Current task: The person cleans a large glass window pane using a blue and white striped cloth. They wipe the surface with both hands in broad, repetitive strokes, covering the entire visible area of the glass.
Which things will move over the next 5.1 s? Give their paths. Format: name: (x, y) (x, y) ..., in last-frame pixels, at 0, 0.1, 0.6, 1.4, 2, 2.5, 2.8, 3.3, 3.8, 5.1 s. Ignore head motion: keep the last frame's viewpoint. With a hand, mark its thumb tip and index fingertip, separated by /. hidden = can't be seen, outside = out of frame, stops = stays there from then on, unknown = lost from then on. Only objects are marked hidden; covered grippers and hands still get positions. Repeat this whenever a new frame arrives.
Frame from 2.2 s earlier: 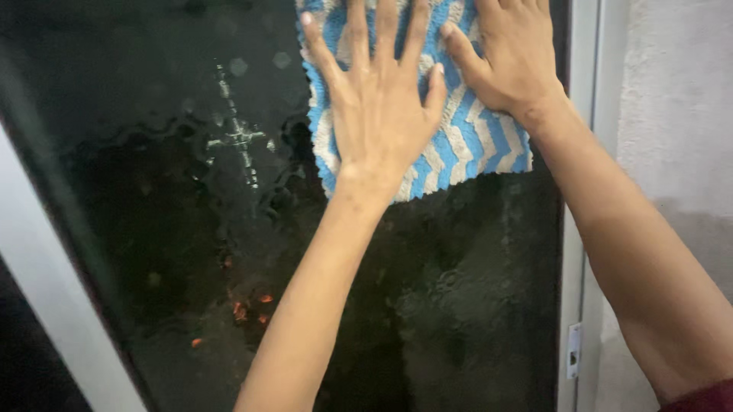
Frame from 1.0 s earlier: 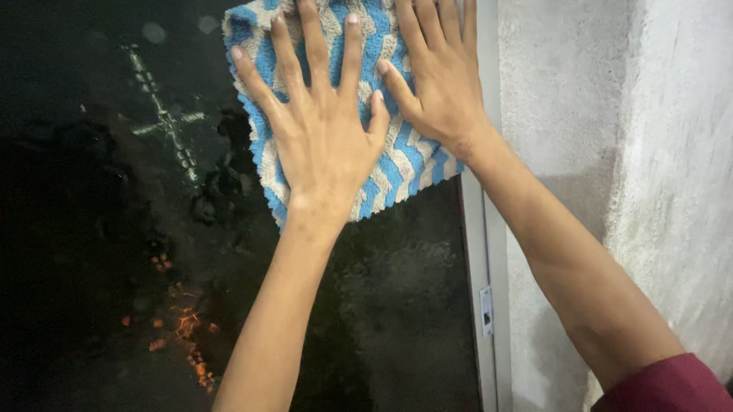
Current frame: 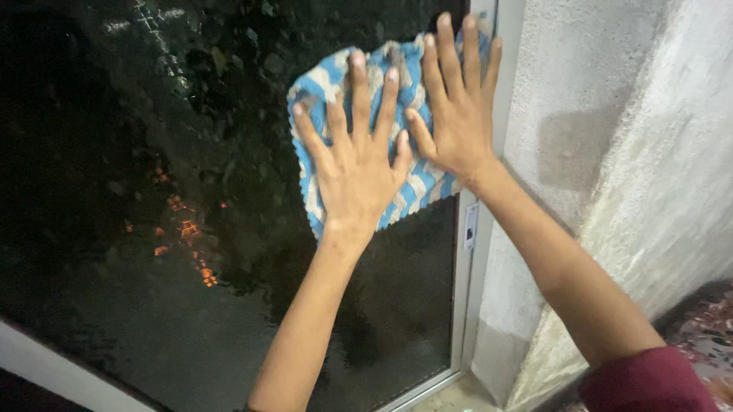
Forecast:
blue and white striped cloth: (387, 126) (389, 144) (399, 213) (411, 279) (413, 331) (410, 355) (404, 367) (393, 379) (350, 366) (238, 356)
left hand: (401, 130)/(389, 73) (403, 146)/(391, 91) (408, 213)/(403, 173) (415, 286)/(414, 259) (414, 344)/(415, 323) (406, 371)/(413, 349) (395, 385)/(407, 358) (387, 404)/(390, 373) (347, 388)/(332, 372) (232, 361)/(211, 346)
right hand: (403, 107)/(427, 38) (404, 124)/(426, 60) (412, 192)/(432, 143) (420, 273)/(440, 238) (424, 331)/(442, 303) (421, 351)/(440, 328) (417, 368)/(433, 340) (398, 375)/(423, 347) (353, 377)/(377, 353) (276, 326)/(288, 314)

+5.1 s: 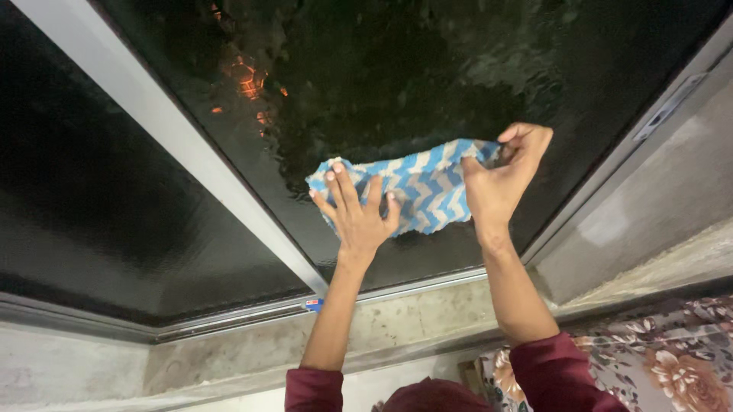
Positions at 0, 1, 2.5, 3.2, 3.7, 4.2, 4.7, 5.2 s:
blue and white striped cloth: (412, 187) (318, 167) (319, 179) (348, 205) (359, 232) (370, 252) (399, 236) (466, 211)
left hand: (388, 193)/(375, 172) (310, 170)/(284, 135) (313, 187)/(283, 165) (342, 219)/(320, 204) (356, 240)/(343, 232) (370, 261)/(359, 256) (394, 251)/(386, 240) (458, 226)/(451, 209)
right hand: (471, 160)/(502, 147) (317, 159)/(345, 110) (318, 177)/(336, 139) (346, 210)/(358, 183) (356, 235)/(366, 213) (363, 254)/(371, 238) (393, 236)/(415, 217) (463, 209)/(491, 190)

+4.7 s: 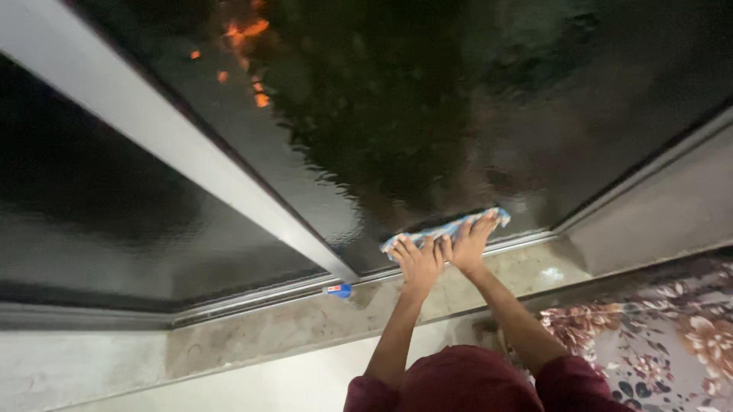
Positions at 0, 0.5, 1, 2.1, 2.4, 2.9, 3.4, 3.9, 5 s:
blue and white striped cloth: (444, 231) (531, 202) (605, 179) (511, 244) (461, 267) (413, 284) (447, 274) (525, 241) (585, 198)
left hand: (437, 246)/(426, 233) (517, 218)/(510, 198) (590, 195)/(594, 174) (492, 271)/(495, 245) (446, 287)/(430, 267) (401, 308)/(385, 286) (441, 301)/(427, 272) (519, 278)/(509, 246) (560, 221)/(549, 193)
right hand: (438, 233)/(471, 213) (529, 200)/(573, 179) (594, 179)/(648, 155) (504, 254)/(530, 230) (441, 285)/(455, 256) (385, 316)/(388, 282) (454, 282)/(470, 254) (529, 242)/(557, 221) (613, 192)/(634, 187)

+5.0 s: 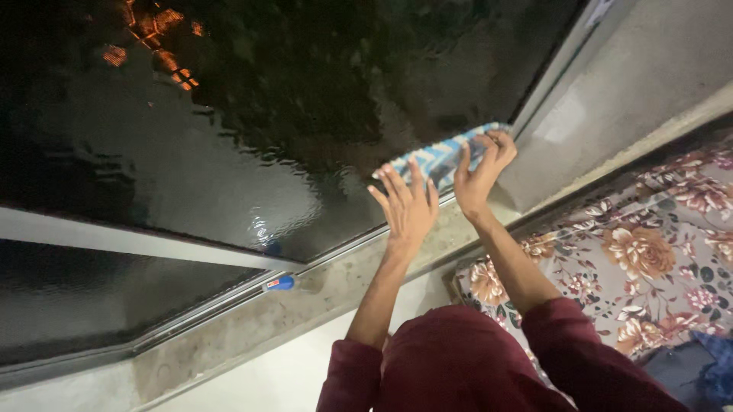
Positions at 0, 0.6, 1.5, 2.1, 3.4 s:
blue and white striped cloth: (443, 158) (433, 114) (433, 96) (463, 37) hidden
left hand: (430, 183)/(410, 159) (401, 137)/(377, 103) (394, 146)/(393, 101) (431, 71)/(421, 0) unknown
right hand: (466, 147)/(479, 139) (429, 122)/(502, 65) (442, 90)/(511, 11) (466, 25)/outside unknown

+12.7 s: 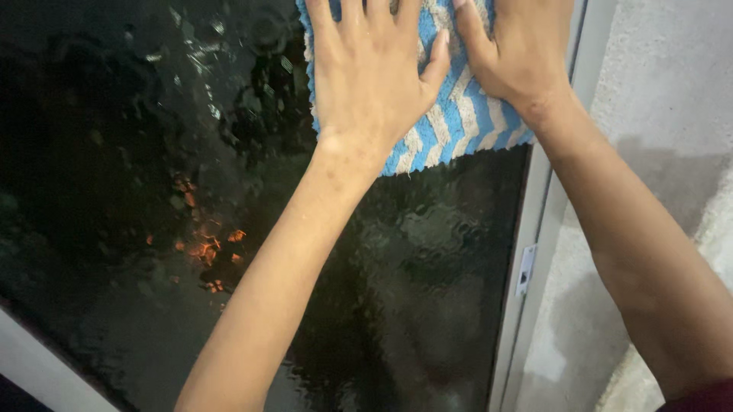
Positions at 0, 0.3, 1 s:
blue and white striped cloth: hidden (440, 105) (475, 126)

